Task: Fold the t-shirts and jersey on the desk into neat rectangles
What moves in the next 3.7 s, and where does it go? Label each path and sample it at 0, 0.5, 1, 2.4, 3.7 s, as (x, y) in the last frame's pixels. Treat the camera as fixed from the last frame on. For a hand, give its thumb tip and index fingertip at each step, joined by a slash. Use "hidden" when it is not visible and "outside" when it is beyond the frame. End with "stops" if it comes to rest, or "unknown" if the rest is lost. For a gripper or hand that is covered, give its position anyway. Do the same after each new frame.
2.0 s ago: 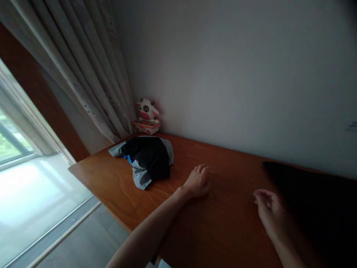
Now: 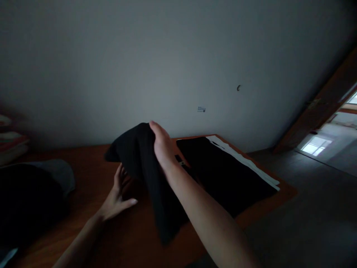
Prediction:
black t-shirt: (150, 170) (140, 205) (119, 204) outside outside
left hand: (137, 195)/(121, 163) (140, 193)/(142, 178) (98, 175)/(101, 166) (136, 184)/(139, 178) (137, 185)/(139, 180)
right hand: (151, 124)/(145, 130) (165, 164)/(168, 171) (164, 169)/(169, 166) (164, 168)/(165, 169) (163, 169)/(164, 172)

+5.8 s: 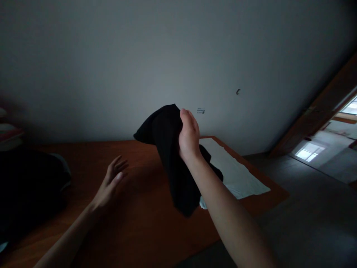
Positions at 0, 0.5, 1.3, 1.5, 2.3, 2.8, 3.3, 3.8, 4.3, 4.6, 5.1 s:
black t-shirt: (173, 153) (164, 191) (135, 166) (122, 161) outside stops
white t-shirt with dark print: (234, 173) (234, 173) (234, 173) (234, 173) (234, 173) (234, 173) (234, 173) (212, 171) (192, 167) (147, 149) (118, 183)
left hand: (121, 172)/(120, 157) (152, 200)/(141, 167) (122, 177)/(104, 161) (102, 176)/(87, 160) outside (46, 194)/(46, 178) (136, 181)/(137, 176) (139, 181)/(140, 181) (137, 177)/(136, 175) unknown
right hand: (182, 113)/(172, 121) (166, 168)/(168, 170) (164, 166)/(167, 166) (164, 167)/(167, 166) (164, 170)/(167, 169) (163, 169)/(166, 168) (165, 165)/(167, 165) (217, 165)/(219, 167) (194, 139)/(192, 144) (190, 127)/(187, 134) (142, 189)/(145, 170)

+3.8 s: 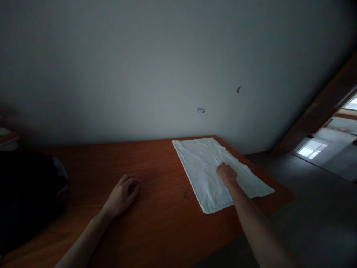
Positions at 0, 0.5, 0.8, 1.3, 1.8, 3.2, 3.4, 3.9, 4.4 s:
white t-shirt with dark print: (215, 173) (194, 171) (145, 156) (121, 189) (135, 193) outside stops
left hand: (139, 185)/(140, 184) (136, 180)/(136, 178) unknown
right hand: (220, 166)/(222, 167) (196, 139)/(193, 144) (191, 127)/(189, 134) (143, 193)/(145, 173) (154, 179)/(149, 178) (161, 178)/(160, 175) (160, 178)/(157, 175) (158, 178)/(161, 169) (157, 180)/(163, 170)

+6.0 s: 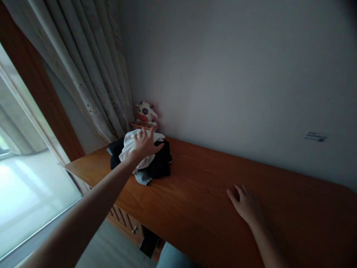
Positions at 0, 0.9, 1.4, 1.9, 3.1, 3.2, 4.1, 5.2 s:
white t-shirt with dark print: (135, 147) (222, 183) (221, 192) (216, 187) (223, 188) (221, 187) (227, 182) (221, 180)
left hand: (163, 145)/(154, 132) (222, 176)/(220, 169) (220, 196)/(222, 193) unknown
right hand: (229, 192)/(236, 187) (246, 187)/(248, 182) (243, 188)/(249, 186) (236, 190)/(243, 181) (259, 188)/(256, 188) (261, 188)/(259, 188) (263, 185)/(262, 187) (247, 187)/(243, 189)

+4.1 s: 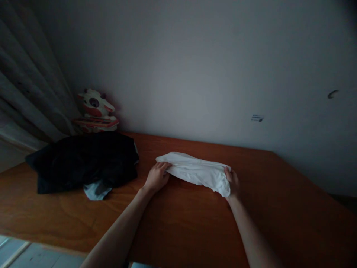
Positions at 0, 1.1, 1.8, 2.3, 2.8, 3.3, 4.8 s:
white t-shirt with dark print: (195, 171) (191, 170) (189, 173) (192, 174) (189, 200) (188, 190) (186, 174)
left hand: (165, 173)/(171, 166) (169, 170)/(168, 170) (157, 162)/(157, 162) (174, 175)/(169, 164) (169, 185)/(166, 180) (159, 142)/(156, 145) (162, 193)/(167, 180)
right hand: (224, 167)/(224, 168) (212, 172)/(210, 174) (221, 172)/(213, 164) (215, 189)/(210, 173) (225, 195)/(215, 192) (221, 164)/(220, 166) (215, 186)/(215, 186)

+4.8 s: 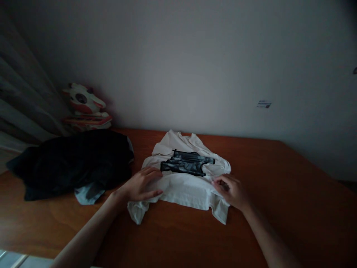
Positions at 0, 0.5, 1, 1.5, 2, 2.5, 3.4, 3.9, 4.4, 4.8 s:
white t-shirt with dark print: (184, 173) (187, 171) (186, 190) (188, 196) (189, 194) (188, 195) (189, 192) (189, 191) (194, 192) (194, 192)
left hand: (158, 195)/(163, 179) (138, 189)/(144, 184) (147, 168)/(147, 167) (153, 200)/(154, 186) (169, 177)/(170, 168) (169, 177)/(170, 169) (169, 177)/(170, 169) (147, 167)/(149, 160) (126, 155)/(124, 152) (163, 156)/(165, 150)
right hand: (216, 184)/(216, 184) (246, 196)/(236, 194) (239, 178)/(230, 179) (235, 201)/(231, 197) (221, 167)/(220, 170) (220, 174)/(219, 169) (210, 154)/(209, 152) (209, 166)/(211, 161) (217, 170)/(217, 163) (216, 171)/(217, 163)

